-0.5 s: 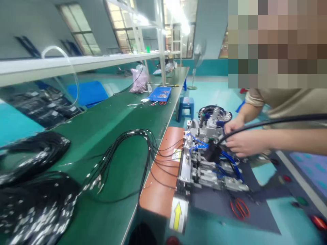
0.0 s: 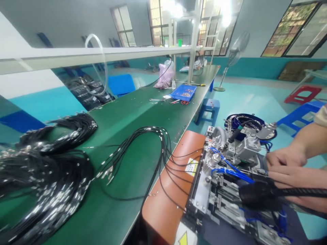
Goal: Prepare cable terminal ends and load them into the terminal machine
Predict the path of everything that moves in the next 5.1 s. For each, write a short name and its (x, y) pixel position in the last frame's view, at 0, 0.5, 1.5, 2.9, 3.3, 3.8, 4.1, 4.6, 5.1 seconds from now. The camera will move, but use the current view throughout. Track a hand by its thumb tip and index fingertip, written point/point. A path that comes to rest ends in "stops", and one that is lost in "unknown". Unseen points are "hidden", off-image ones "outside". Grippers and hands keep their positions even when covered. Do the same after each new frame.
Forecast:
black cable with stripped wire ends: hidden (146, 194) (155, 196) (155, 203) (156, 202) (156, 198) stops

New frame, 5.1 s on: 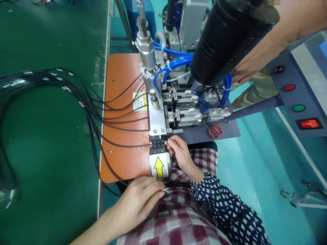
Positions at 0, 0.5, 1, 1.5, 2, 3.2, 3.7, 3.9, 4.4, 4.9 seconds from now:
black cable with stripped wire ends: (105, 161) (99, 165) (99, 163) (98, 161) (103, 153) (93, 184) (94, 178) (90, 185) (88, 182) (92, 174)
left hand: (161, 192)/(167, 190) (147, 147)/(147, 144) (147, 147)/(147, 145) (145, 147)/(148, 146) (153, 153)/(162, 145) (153, 184)/(150, 198) (155, 180)/(158, 184) (153, 179)/(154, 182) (152, 181)/(151, 185) (151, 178)/(155, 174)
right hand: (169, 139)/(170, 145) (171, 139)/(169, 144) (168, 140)/(169, 145) (167, 140)/(170, 145) (171, 139)/(170, 145) (162, 177)/(163, 177) (165, 171)/(165, 176) (167, 168)/(166, 173) (157, 178)/(160, 180) (157, 176)/(159, 180)

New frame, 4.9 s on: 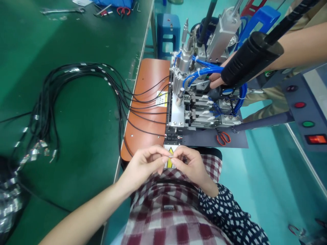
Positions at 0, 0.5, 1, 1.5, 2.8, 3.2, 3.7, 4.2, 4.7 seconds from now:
left hand: (169, 158)/(171, 157) (169, 155)/(165, 157) (168, 156)/(164, 159) (169, 157)/(164, 161) (169, 158)/(167, 158) (169, 157)/(167, 159) (170, 160)/(168, 163) stops

